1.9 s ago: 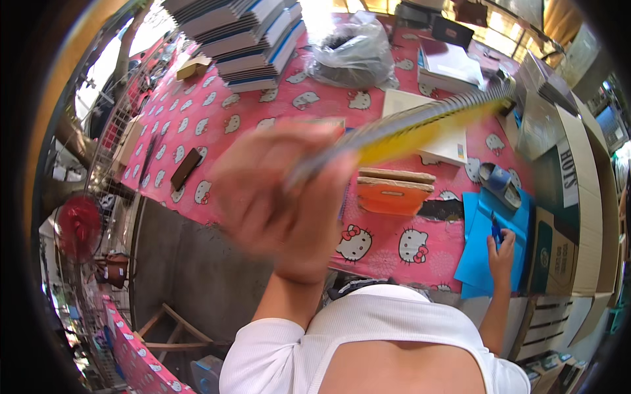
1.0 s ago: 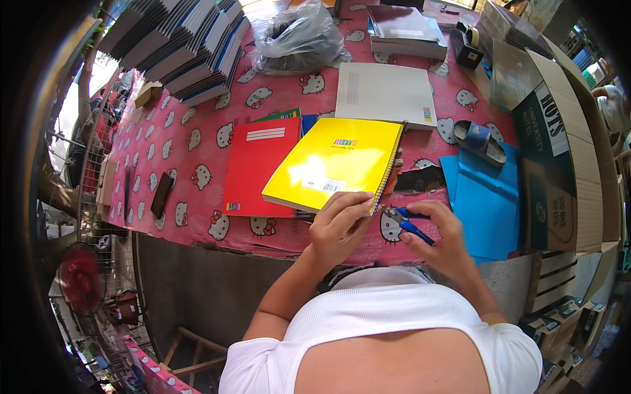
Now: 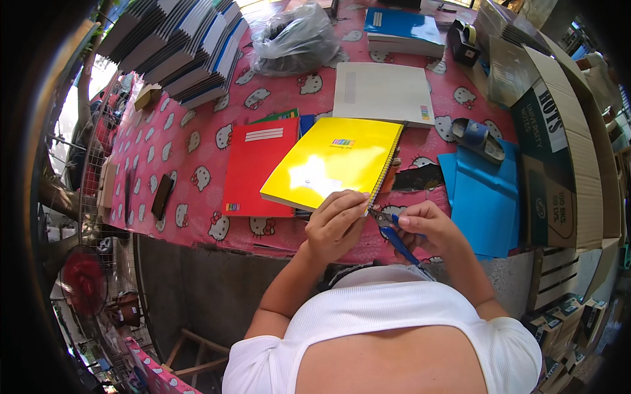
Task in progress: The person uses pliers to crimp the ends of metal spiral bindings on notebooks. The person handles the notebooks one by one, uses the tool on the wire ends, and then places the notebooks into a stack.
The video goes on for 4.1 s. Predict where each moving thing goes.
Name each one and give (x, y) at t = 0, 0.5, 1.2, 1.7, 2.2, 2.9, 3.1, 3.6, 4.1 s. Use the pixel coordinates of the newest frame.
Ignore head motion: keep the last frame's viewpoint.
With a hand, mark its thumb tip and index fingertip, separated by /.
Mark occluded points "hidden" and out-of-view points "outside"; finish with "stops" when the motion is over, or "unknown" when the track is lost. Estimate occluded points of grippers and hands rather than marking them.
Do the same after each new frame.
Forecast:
yellow spiral notebook: (334, 164) (246, 149) (258, 171) stops
blue-handled pliers: (392, 231) (467, 181) hidden hidden hidden hidden hidden hidden (477, 188)
white notebook: (383, 93) (383, 93) (383, 93) (383, 93) (376, 89) (378, 87) (381, 87) (365, 88) (370, 114)
orange and wood notebook holder: (391, 172) (391, 172) (367, 167) (365, 165) (351, 165) stops
left hand: (363, 208)/(365, 202) (200, 201)/(203, 204) (367, 181)/(370, 160) (362, 179)/(369, 158) (327, 123)/(328, 120) (336, 104)/(340, 105) (336, 104)/(341, 101) (335, 91)/(332, 82) (332, 123)/(324, 110)
right hand: (401, 230)/(391, 225) (459, 181)/(469, 169) (341, 124)/(340, 120) (339, 123)/(336, 118) (343, 117)/(336, 113) (344, 118)/(346, 109) (345, 112)/(346, 102) (380, 112)/(387, 78) (409, 143)/(415, 124)

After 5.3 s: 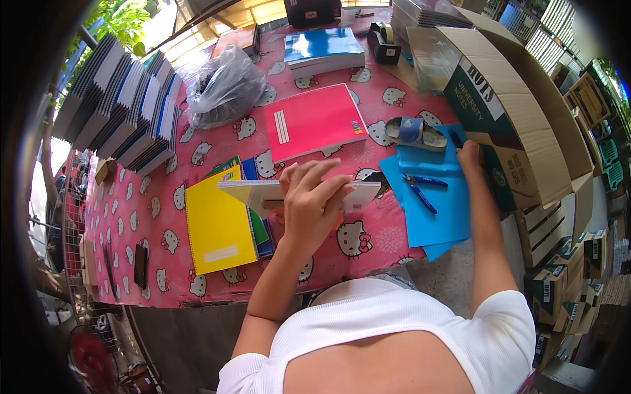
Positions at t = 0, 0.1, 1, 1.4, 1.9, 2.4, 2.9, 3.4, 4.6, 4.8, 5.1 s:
white notebook: (291, 194) (289, 194) (293, 195) (290, 201) (297, 213) (291, 195) stops
blue slide sandal: (415, 134) (415, 134) (415, 134) (415, 134) (415, 134) (415, 134) (415, 134) (415, 134) (425, 138) (423, 138) (380, 144)
black spiral coil: (456, 138) (456, 138) (448, 199) (402, 193) (404, 230) (401, 190) (398, 188) (425, 185) (404, 180) stops
left hand: (349, 185)/(347, 175) (350, 186)/(347, 176) (356, 188)/(348, 177) (357, 201)/(348, 191) (353, 237)/(349, 229) (354, 193)/(345, 180) (353, 196)/(345, 186) (351, 199)/(344, 189) (350, 190)/(336, 187) (350, 188)/(339, 182) (349, 191)/(338, 181)
right hand: (458, 149)/(465, 148) (459, 149)/(465, 147) (432, 156)/(430, 146) (391, 196)/(385, 179) (386, 231)/(377, 226) (391, 192)/(386, 178) (389, 192)/(384, 176) (378, 193)/(374, 184) (392, 163)/(378, 129) (403, 146)/(388, 134) (401, 159)/(398, 133)

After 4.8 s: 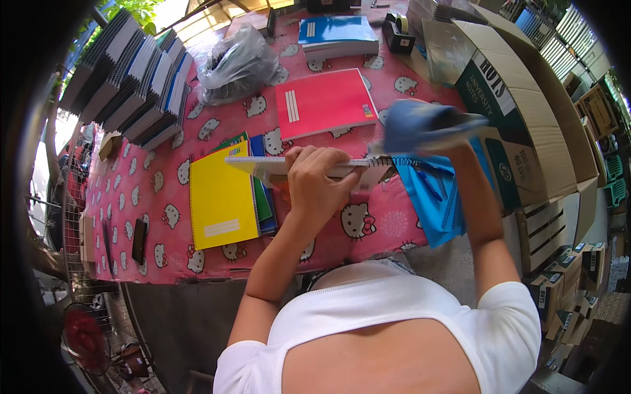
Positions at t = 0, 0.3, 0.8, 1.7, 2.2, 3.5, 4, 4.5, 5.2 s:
blue slide sandal: (429, 128) (386, 131) (388, 142) stops
black spiral coil: (409, 162) (411, 165) (413, 174) (404, 168) (405, 171) (351, 164) (333, 169) (321, 162) (325, 172)
left hand: (356, 168)/(345, 160) (354, 171)/(345, 160) (356, 172)/(348, 160) (356, 175)/(353, 162) (357, 178)/(350, 165) (323, 175)/(307, 132) (322, 175)/(306, 138) (294, 172)/(281, 157) (300, 178)/(264, 171)
right hand: (409, 134)/(395, 122) (406, 148)/(405, 121) (402, 171)/(401, 150) (369, 171)/(377, 162) (372, 173)/(383, 159) (354, 193)/(358, 172) (336, 193)/(340, 178) (323, 185)/(325, 170) (314, 196)/(305, 169)

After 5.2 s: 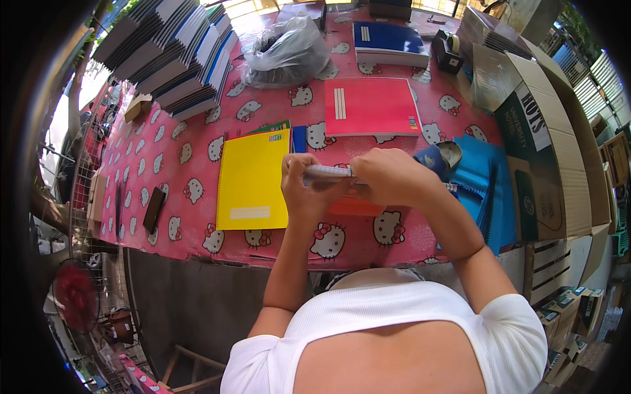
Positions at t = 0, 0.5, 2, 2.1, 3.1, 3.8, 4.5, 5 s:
blue-handled pliers: (463, 190) (463, 190) (463, 190) (460, 194) (424, 234) (449, 209) (450, 215) (450, 215)
white notebook: (345, 175) (346, 181) (364, 178) (360, 178) (340, 181) (290, 147) (262, 174) (230, 170)
black spiral coil: (375, 177) (400, 182) (374, 170) (365, 170) (384, 188) (282, 111) (305, 178) (224, 160)
left hand: (348, 178)/(315, 164) (339, 182)/(311, 170) (304, 179)/(292, 162) (305, 180)/(293, 163) (377, 231)/(368, 223) (192, 168)/(191, 175) (313, 167)/(287, 131) (218, 153)/(213, 123)
right hand: (361, 198)/(355, 170) (351, 198)/(359, 186) (336, 188)/(340, 163) (394, 184)/(403, 154) (416, 250)/(419, 222) (448, 207)/(455, 193) (332, 139)/(329, 137) (329, 130)/(324, 128)

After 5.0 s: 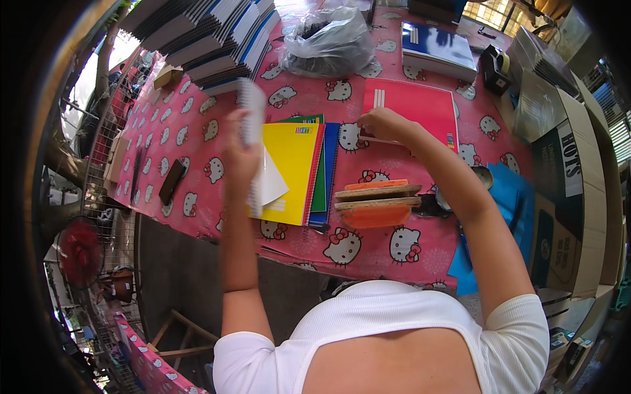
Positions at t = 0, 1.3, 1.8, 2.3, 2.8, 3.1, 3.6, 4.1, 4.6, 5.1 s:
white notebook: (256, 158) (283, 163) stops
pink notebook: (414, 112) (431, 190) (407, 256) (407, 208) (502, 290) (495, 285) (490, 300) (445, 271) (483, 293) (481, 290)
black spiral coil: (251, 148) (321, 181) stops
black spiral coil: hidden hidden (508, 240) (508, 240) (501, 245) (509, 248) (490, 256) (472, 285) (492, 257) (491, 254)
left hand: (246, 137)/(244, 106) (343, 163)/(337, 124) (350, 254)/(340, 237) (343, 189)/(306, 157) (442, 227)/(452, 209) (441, 222)/(448, 209) (441, 230)/(446, 219) (414, 268)/(422, 261) (440, 233)/(439, 220) (439, 233)/(441, 220)
right hand: (366, 128)/(361, 125) (453, 166)/(473, 135) (421, 247)/(429, 232) (421, 204)/(424, 193) (512, 203)/(519, 208) (526, 209)/(527, 199) (473, 250)/(478, 229) (451, 278)/(447, 268) (466, 247)/(472, 236) (466, 244)/(475, 229)

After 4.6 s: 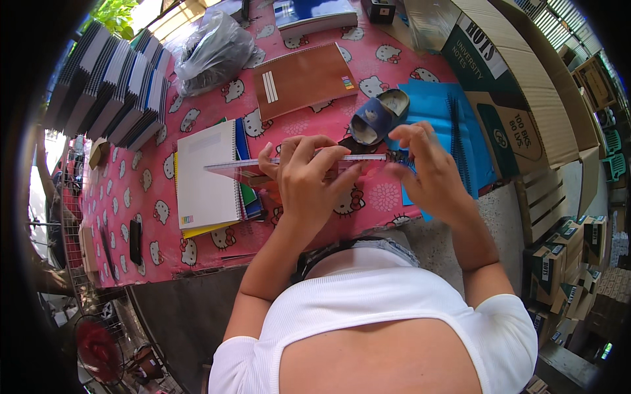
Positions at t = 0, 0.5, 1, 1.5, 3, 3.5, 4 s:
pink notebook: (286, 168) (281, 170) (280, 171) (278, 172) (264, 170) (281, 165) (294, 169)
black spiral coil: (409, 158) (403, 154) (407, 157) (408, 155) (357, 156) (340, 159) (310, 160)
left hand: (353, 165)/(343, 152) (353, 165)/(346, 152) (352, 167)/(347, 157) (349, 168)/(348, 156) (337, 169)/(317, 130) (324, 168)/(312, 136) (292, 171)/(282, 137)
right hand: (389, 166)/(389, 152) (386, 163)/(384, 143) (376, 158)/(380, 146) (371, 154)/(375, 142) (367, 189)/(346, 150) (348, 186)/(340, 156) (332, 188)/(322, 156)

